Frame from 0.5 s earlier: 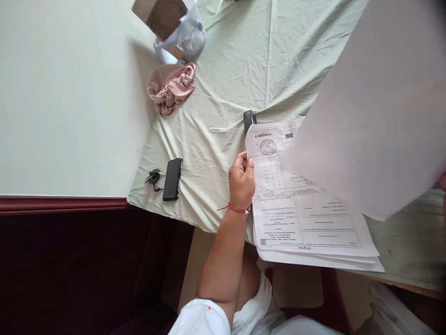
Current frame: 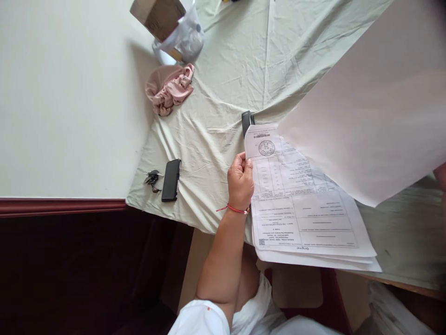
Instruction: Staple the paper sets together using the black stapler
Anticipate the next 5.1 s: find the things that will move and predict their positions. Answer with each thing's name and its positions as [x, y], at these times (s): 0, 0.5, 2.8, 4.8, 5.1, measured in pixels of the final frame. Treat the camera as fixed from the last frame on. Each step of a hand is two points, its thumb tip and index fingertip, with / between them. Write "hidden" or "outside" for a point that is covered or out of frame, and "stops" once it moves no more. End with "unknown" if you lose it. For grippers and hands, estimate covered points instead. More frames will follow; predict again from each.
stack of white paper sheets: [317, 181] [330, 172] [315, 103] [324, 141] [316, 164]
left hand: [251, 159]/[254, 155] [253, 159]/[254, 156] [233, 155]/[222, 148] [247, 167]/[250, 158] [255, 173]/[258, 170]

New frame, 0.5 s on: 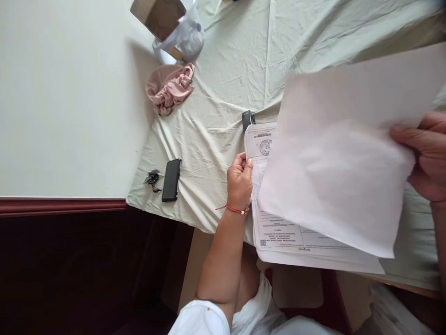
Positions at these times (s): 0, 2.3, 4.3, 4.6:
stack of white paper sheets: [331, 172] [317, 102] [325, 140] [317, 164]
left hand: [253, 158]/[254, 155] [234, 155]/[222, 148] [247, 167]/[251, 158] [255, 173]/[259, 170]
right hand: [377, 135]/[375, 122] [359, 146]/[367, 123] [360, 152]/[359, 134] unknown

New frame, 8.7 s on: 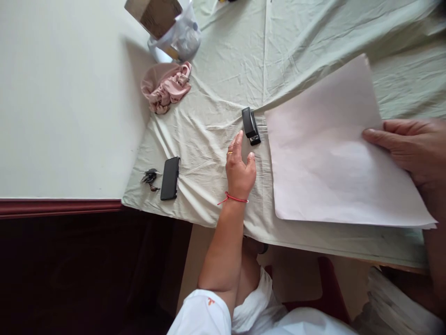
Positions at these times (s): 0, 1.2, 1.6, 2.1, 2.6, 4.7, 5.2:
stack of white paper sheets: [334, 158] [310, 165] [315, 156] [324, 141] [317, 159] [328, 152] [322, 161]
left hand: [248, 154]/[245, 131] [260, 150]/[258, 152] [256, 157]/[250, 153] [254, 159]/[253, 150] [256, 156]/[257, 150] [250, 154]/[253, 152] [249, 155]/[253, 153]
right hand: [357, 135]/[356, 135] [346, 138]/[341, 133] [355, 127]/[352, 117] [370, 120]/[376, 111] [354, 131]/[353, 120] unknown

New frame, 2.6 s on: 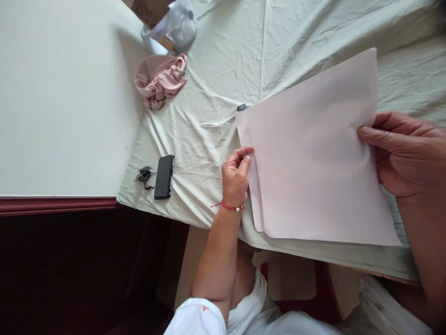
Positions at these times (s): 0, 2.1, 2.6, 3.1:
stack of white paper sheets: [314, 163] [327, 155] [320, 164] [329, 155]

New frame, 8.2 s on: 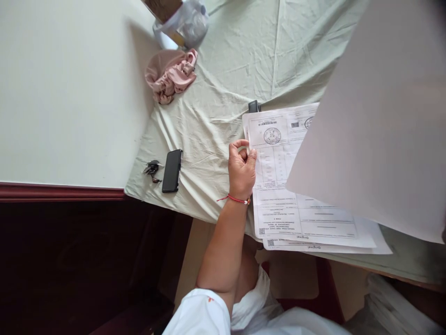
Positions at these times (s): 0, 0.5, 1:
stack of white paper sheets: [321, 177] [325, 175] [330, 172]

